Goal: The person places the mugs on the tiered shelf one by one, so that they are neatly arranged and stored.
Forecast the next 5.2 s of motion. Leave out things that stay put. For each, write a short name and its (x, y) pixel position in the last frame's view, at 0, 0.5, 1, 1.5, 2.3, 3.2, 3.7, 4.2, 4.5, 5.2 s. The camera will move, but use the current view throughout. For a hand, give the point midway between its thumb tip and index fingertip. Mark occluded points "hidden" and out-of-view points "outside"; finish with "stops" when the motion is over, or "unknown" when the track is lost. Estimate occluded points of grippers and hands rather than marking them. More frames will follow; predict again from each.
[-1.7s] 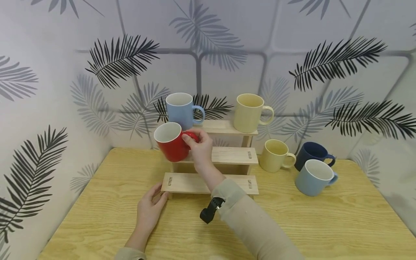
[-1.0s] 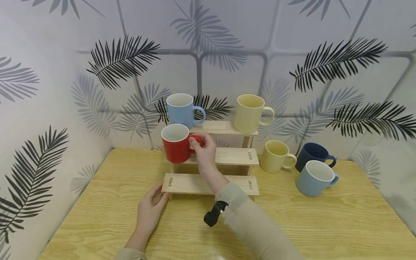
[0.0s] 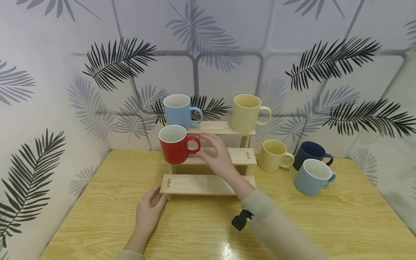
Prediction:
light blue mug: (312, 177) (312, 177) (312, 177) (312, 177) (312, 177) (312, 177) (312, 177) (314, 177) (316, 177) (321, 180)
right hand: (200, 143) (212, 154) (232, 163) (257, 167) (294, 167) (317, 168) (318, 168) (316, 171) (319, 173) (326, 178)

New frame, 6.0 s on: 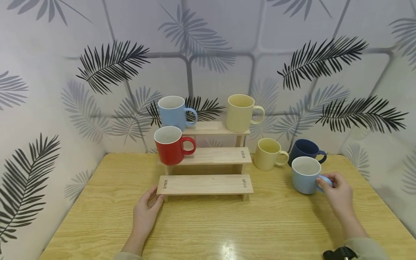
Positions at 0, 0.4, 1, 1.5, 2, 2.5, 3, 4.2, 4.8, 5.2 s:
light blue mug: (306, 176) (299, 176) (287, 175) (274, 161) (259, 151) (247, 144) (240, 143) (243, 145) stops
right hand: (312, 173) (305, 171) (293, 167) (284, 156) (271, 146) (260, 139) (253, 137) (263, 139) (277, 140) (278, 148)

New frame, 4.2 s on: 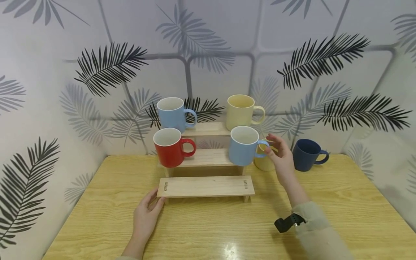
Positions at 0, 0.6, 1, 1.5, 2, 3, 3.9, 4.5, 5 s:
pale yellow mug: (265, 158) (265, 158) (265, 158) (270, 155) (270, 157) (268, 167) (270, 185) (269, 193) (250, 185)
right hand: (264, 140) (278, 140) (279, 148) (277, 149) (275, 154) (273, 165) (275, 174) (275, 180) (263, 174)

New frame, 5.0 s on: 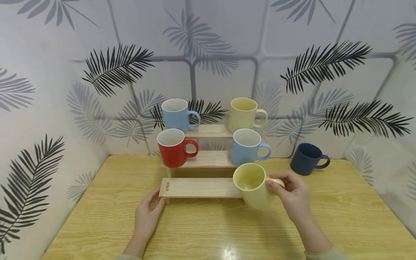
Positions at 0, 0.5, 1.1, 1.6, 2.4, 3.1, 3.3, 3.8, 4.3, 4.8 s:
pale yellow mug: (252, 186) (220, 177) (179, 181) (173, 181) stops
right hand: (265, 176) (235, 169) (197, 171) (191, 171) (192, 174) (204, 181) (211, 182) (229, 186) (249, 184) (276, 168)

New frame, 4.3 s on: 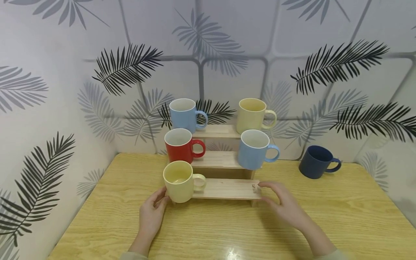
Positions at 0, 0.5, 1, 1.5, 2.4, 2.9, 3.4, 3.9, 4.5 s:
navy blue mug: (315, 162) (315, 162) (315, 162) (315, 162) (313, 162) (308, 162) (304, 162) (297, 171) (292, 178)
right hand: (257, 186) (284, 171) (302, 157) (315, 154) (317, 158) (311, 162) (305, 165) (299, 174) (296, 180)

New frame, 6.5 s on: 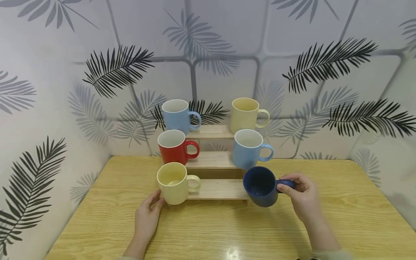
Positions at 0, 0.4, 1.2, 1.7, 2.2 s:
navy blue mug: (261, 186) (251, 186) stops
right hand: (274, 179) (265, 177) stops

